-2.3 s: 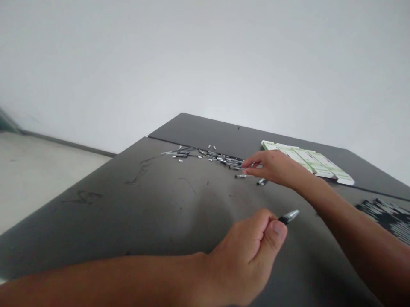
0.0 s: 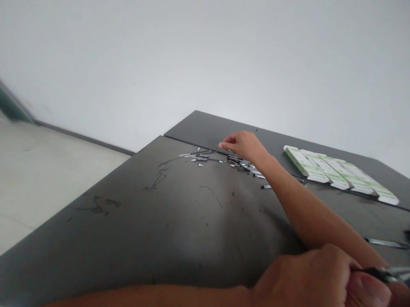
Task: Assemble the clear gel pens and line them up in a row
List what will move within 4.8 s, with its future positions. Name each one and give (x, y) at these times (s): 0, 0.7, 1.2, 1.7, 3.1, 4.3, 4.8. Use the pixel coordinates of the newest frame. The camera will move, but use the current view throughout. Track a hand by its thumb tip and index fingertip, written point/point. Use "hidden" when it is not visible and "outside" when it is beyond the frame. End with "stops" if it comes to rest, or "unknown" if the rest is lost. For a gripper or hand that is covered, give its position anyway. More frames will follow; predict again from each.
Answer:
clear gel pen with black grip: (365, 275) (340, 266) (332, 269) (336, 271) (355, 259) outside outside
clear pen cap with black clip: (222, 145) (359, 225) (383, 245) (383, 252) (356, 245) outside hidden
left hand: (386, 287)/(355, 280) (352, 271)/(348, 297) (348, 274)/(333, 284) (352, 283)/(341, 296) (368, 275)/outside unknown
right hand: (219, 145)/(223, 147) (372, 219)/(343, 211) (402, 241)/(364, 227) (400, 244)/(369, 227) (374, 284)/(346, 258) outside outside

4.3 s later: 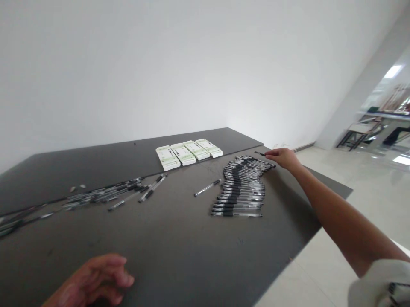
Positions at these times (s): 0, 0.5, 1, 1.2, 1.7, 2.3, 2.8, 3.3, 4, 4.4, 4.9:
right hand: (265, 155)/(266, 152) (259, 157)/(259, 155) (286, 128)/(281, 127) (184, 216)/(193, 211) outside outside (37, 210)/(53, 205) (106, 192)/(112, 188) (123, 194)/(127, 193) (128, 195)/(131, 192) (107, 195)/(113, 191)

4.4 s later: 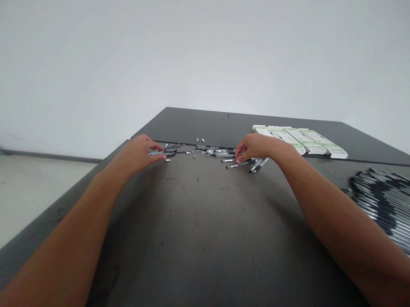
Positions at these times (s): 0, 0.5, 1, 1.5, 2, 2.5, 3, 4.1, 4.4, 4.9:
clear gel pen barrel with black grip: hidden (239, 156) (204, 154) (131, 106) (129, 100) (132, 101) (227, 149) (264, 220) (263, 223) (260, 223)
thin black ink refill: hidden hidden hidden hidden hidden (174, 146) (293, 151) outside outside outside
left hand: (165, 156)/(162, 151) (168, 141)/(166, 143) (201, 157)/(198, 161) (136, 114)/(141, 118) (132, 114)/(138, 116) (137, 115)/(144, 118) (222, 163)/(220, 171) (261, 229)/(249, 239) (261, 231)/(246, 244) (256, 229)/(248, 242)
right hand: (239, 162)/(238, 160) (232, 155)/(231, 154) (206, 157)/(204, 158) (196, 159)/(194, 157) (181, 151)/(183, 149) (179, 145)/(180, 147) (286, 146)/(290, 170) outside/(409, 189) outside outside

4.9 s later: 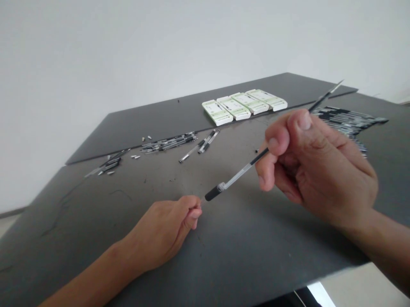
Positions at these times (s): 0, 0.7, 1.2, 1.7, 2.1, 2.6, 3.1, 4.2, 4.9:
clear gel pen barrel with black grip: (202, 200) (201, 199) (201, 201) (211, 195) (199, 202) hidden hidden (197, 188) (200, 190)
thin black ink refill: (283, 134) (282, 134) (250, 162) (224, 183) hidden hidden hidden hidden hidden
small silver pen tip cone: hidden hidden hidden (110, 173) (110, 173) (110, 170) (111, 166) (225, 157) (228, 153)
left hand: (196, 208)/(193, 223) (194, 207)/(195, 217) (195, 207)/(196, 217) (203, 211)/(204, 199) (187, 224)/(199, 211) (188, 210)/(197, 206) unknown
right hand: (290, 111)/(275, 154) (281, 105)/(267, 150) (229, 177)/(231, 196) unknown

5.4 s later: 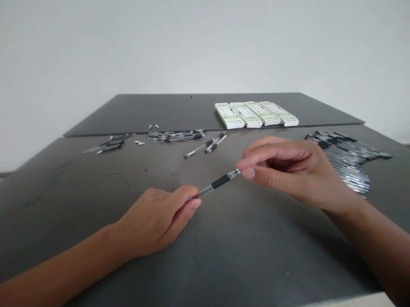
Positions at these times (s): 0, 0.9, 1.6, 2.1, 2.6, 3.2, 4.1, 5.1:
clear gel pen barrel with black grip: (205, 190) (211, 195) (208, 196) (209, 196) (209, 197) (210, 198) (207, 200) (232, 205)
small silver pen tip cone: (238, 171) (232, 173) (225, 155) (229, 158) (227, 158) (231, 156) (228, 168) hidden
left hand: (192, 201)/(195, 201) (202, 209)/(200, 218) (208, 207)/(206, 231) (210, 208)/(209, 230) (207, 206)/(208, 228) (207, 209)/(207, 230) (207, 203)/(205, 228) (235, 239)/(229, 216)
right hand: (242, 174)/(235, 168) (225, 175)/(226, 168) (234, 157)/(202, 151) (247, 151)/(204, 149) (230, 164)/(208, 156) (230, 162)/(207, 159) (219, 174)/(208, 170) (149, 134)/(152, 132)

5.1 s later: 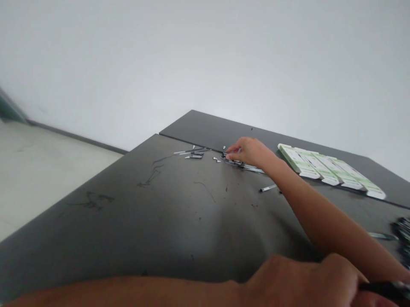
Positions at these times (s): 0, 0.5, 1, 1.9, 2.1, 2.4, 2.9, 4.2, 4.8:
clear gel pen barrel with black grip: (368, 288) (361, 284) (353, 280) (350, 279) (349, 277) (346, 274) (349, 274) (327, 263) (320, 260)
small silver pen tip cone: hidden hidden (398, 277) (400, 279) (398, 277) (394, 271) (383, 268) hidden hidden
clear pen cap with black clip: hidden hidden hidden (226, 157) (225, 157) (226, 154) (309, 188) (369, 249) (373, 255)
right hand: (228, 156)/(227, 153) (228, 150)/(231, 150) (226, 153)/(228, 154) (225, 157)/(229, 155) (225, 157)/(228, 154) (224, 154)/(227, 152) (312, 180)/(287, 166) (369, 248)/(353, 228) (383, 258)/(359, 242)

